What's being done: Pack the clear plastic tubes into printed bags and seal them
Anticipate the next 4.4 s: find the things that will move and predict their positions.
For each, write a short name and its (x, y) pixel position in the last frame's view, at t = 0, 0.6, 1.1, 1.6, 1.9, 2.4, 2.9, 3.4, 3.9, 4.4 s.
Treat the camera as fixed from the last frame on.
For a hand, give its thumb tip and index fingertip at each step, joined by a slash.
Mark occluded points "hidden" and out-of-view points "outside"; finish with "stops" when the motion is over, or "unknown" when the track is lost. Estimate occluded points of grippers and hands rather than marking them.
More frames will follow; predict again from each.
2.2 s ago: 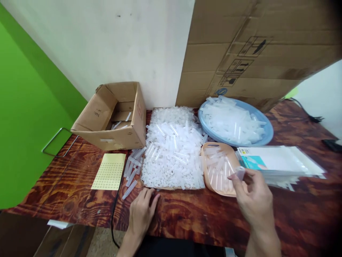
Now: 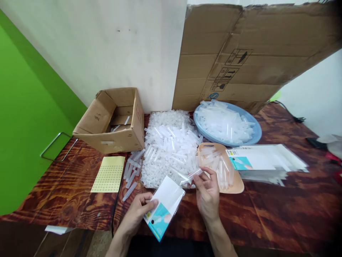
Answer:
teal and white printed bag: (164, 207) (168, 212) (168, 212) (170, 217) stops
thick clear plastic tube: (191, 176) (165, 215) (168, 218) (170, 222) stops
clear plastic tube: hidden hidden hidden (183, 179) (184, 179) (180, 185) (171, 184) (172, 185) (178, 174) (202, 169)
left hand: (158, 200)/(157, 208) (164, 210)/(161, 208) (161, 208)/(160, 196) (158, 192)/(155, 189) (158, 192)/(157, 191) (155, 190)/(158, 190) (163, 183)/(165, 183) (168, 184)/(167, 185) (170, 172)/(170, 168) (157, 148)/(155, 147)
right hand: (196, 176)/(200, 169) (188, 186)/(179, 190) (176, 170)/(179, 174) (180, 180)/(179, 178) (181, 179)/(180, 178) (178, 184)/(174, 183) (177, 185)/(171, 182) (174, 188)/(170, 185) (179, 173)/(177, 173) (196, 166)/(193, 164)

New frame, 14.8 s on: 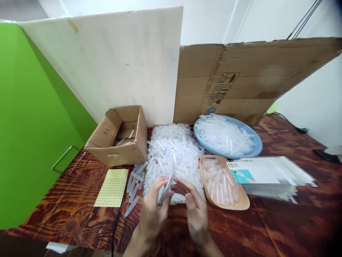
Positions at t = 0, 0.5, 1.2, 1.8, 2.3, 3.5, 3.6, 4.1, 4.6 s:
teal and white printed bag: (167, 188) (172, 185) (171, 191) (173, 192) (171, 193) (172, 197) stops
left hand: (171, 193)/(170, 181) (163, 185)/(161, 178) (158, 208)/(164, 206) (165, 209)/(166, 213) (168, 211)/(168, 216) (167, 211)/(167, 221) (167, 213)/(168, 221) (166, 212)/(168, 225) (159, 211)/(160, 212)
right hand: (187, 190)/(180, 178) (184, 183)/(181, 182) (179, 195)/(179, 189) (184, 198)/(181, 199) (182, 209)/(185, 213) (184, 202)/(187, 217) (184, 203)/(187, 217) (182, 206)/(186, 219) (184, 203)/(187, 217)

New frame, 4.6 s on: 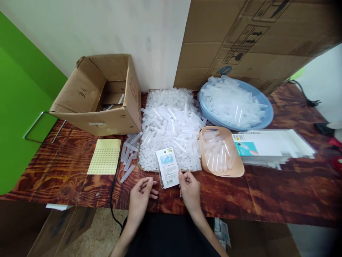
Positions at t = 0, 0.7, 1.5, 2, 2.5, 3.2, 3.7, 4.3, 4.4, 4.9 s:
teal and white printed bag: (168, 168) (170, 170) (170, 172) (235, 220) hidden hidden hidden hidden hidden hidden
teal and white printed bag: (255, 145) (255, 145) (255, 145) (255, 145) (255, 145) (255, 145) (255, 145) (160, 163) (156, 164) (152, 189)
thick clear plastic tube: hidden hidden hidden hidden hidden hidden hidden (187, 178) (186, 170) (180, 166)
left hand: (155, 179)/(155, 178) (167, 181)/(164, 189) (165, 185)/(162, 193) (180, 192)/(190, 203) (158, 166)/(166, 173) (165, 162)/(165, 170) (170, 163)/(171, 171) (159, 158)/(162, 156) (154, 162)/(157, 158) (154, 185)/(158, 182)
right hand: (180, 172)/(183, 183) (184, 174)/(186, 185) (184, 177)/(183, 171) (217, 205)/(216, 186) unknown

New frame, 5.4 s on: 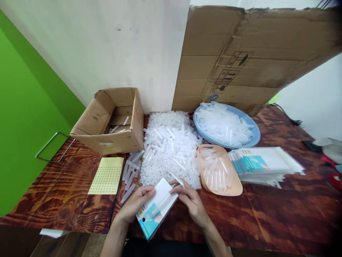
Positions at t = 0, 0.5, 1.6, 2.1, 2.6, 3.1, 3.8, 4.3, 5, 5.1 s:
teal and white printed bag: (157, 208) (162, 212) (164, 214) stops
thick clear plastic tube: (159, 208) hidden (165, 219) stops
clear plastic tube: hidden hidden (165, 174) (161, 182) (129, 185) (120, 180) (148, 174) (157, 179) stops
left hand: (157, 191)/(158, 200) (164, 207)/(166, 201) (163, 178)/(166, 173) (164, 184)/(167, 172) (135, 181)/(137, 179) (119, 174)/(122, 173) (149, 174)/(150, 172) (160, 183)/(158, 171) (160, 179)/(160, 177) (158, 178)/(161, 184)
right hand: (178, 193)/(171, 196) (177, 173)/(173, 174) (171, 171)/(169, 170) (165, 179)/(168, 183) (150, 155)/(150, 158) (146, 145)/(147, 145) (154, 169)/(153, 166) (161, 175)/(160, 179) (170, 178)/(169, 179) (171, 179)/(169, 178)

